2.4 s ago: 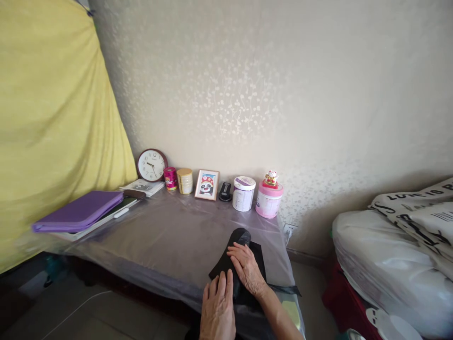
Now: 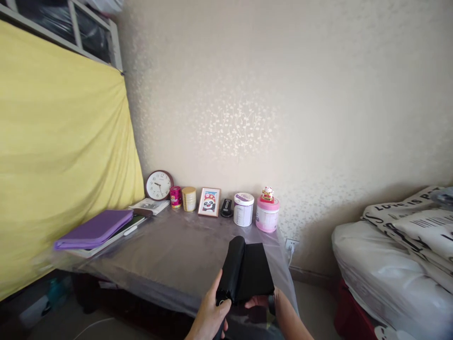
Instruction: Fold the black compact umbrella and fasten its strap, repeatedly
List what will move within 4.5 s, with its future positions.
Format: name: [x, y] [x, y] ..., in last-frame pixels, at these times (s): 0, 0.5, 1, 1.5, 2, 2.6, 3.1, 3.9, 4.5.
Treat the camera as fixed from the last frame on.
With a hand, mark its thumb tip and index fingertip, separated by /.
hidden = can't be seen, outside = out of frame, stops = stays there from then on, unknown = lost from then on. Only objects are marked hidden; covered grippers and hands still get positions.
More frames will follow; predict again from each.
black compact umbrella: [235, 270] [239, 276] [240, 277] [240, 275] [237, 278] [233, 281] [234, 278] [235, 277] [237, 277]
left hand: [230, 298]/[219, 270] [231, 318]/[228, 280] [232, 317]/[230, 279] [230, 316]/[230, 278] [230, 319]/[232, 283] [230, 319]/[230, 284] [227, 323]/[234, 280] [225, 323]/[231, 279] [226, 317]/[230, 280]
right hand: [247, 285]/[240, 278] [264, 276]/[260, 275] [264, 269]/[264, 269] [261, 268]/[260, 264] [232, 251]/[234, 249] [227, 257]/[228, 255] [226, 260]/[223, 260] [232, 248]/[228, 253] unknown

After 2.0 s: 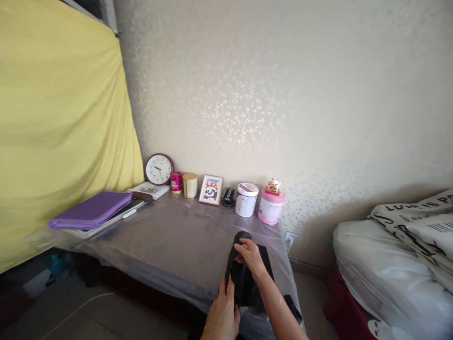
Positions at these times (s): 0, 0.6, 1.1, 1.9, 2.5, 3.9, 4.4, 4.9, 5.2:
right hand: [235, 243]/[236, 240] [229, 248]/[230, 245] [229, 251]/[225, 251] [234, 239]/[229, 243] unknown

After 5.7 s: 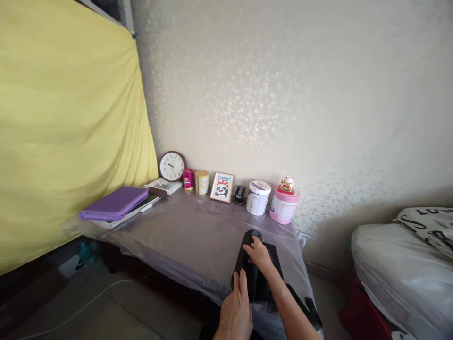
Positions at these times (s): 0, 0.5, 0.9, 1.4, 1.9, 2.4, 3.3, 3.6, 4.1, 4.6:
right hand: [246, 246]/[249, 238] [240, 250]/[241, 243] [250, 262]/[242, 259] [250, 241]/[246, 236] [269, 238]/[267, 234] [272, 250]/[271, 248] [252, 250]/[254, 242] [256, 247]/[250, 244] [255, 246]/[259, 240] [247, 247]/[261, 239]

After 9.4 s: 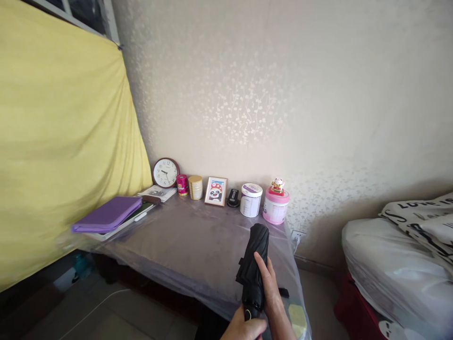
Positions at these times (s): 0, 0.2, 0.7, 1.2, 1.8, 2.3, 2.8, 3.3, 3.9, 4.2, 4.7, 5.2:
left hand: [264, 325]/[264, 320] [260, 325]/[254, 299] [262, 320]/[262, 306] [255, 328]/[241, 293] [244, 328]/[233, 287] [248, 328]/[238, 284] [243, 324]/[238, 276] [249, 298]/[232, 271] [237, 301]/[236, 268] [240, 295]/[238, 270] [240, 298]/[243, 270] [240, 303]/[239, 272]
right hand: [258, 254]/[256, 251] [252, 256]/[258, 250] [257, 255]/[252, 254] [252, 257]/[253, 254] [251, 258]/[253, 257] [249, 259]/[251, 257] [251, 259]/[251, 259] [250, 261]/[251, 259] [247, 266]/[259, 254] [247, 269]/[240, 261] [254, 270]/[254, 268] [244, 264]/[242, 264]

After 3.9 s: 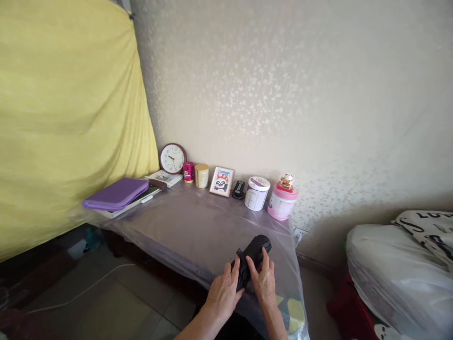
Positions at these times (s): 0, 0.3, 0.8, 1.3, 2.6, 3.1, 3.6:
black compact umbrella: [250, 261] [249, 261] [250, 261] [250, 263] [247, 265] [245, 261] [236, 253]
left hand: [237, 289]/[239, 258] [241, 284]/[240, 261] [240, 287]/[245, 261] [240, 292]/[241, 263] [223, 301]/[235, 266] [232, 294]/[230, 265] [216, 286]/[225, 255]
right hand: [250, 258]/[262, 248] [249, 261]/[243, 252] [257, 262]/[257, 261] [247, 256]/[244, 255] [260, 259]/[258, 259] [284, 273]/[283, 270] [282, 274]/[280, 271]

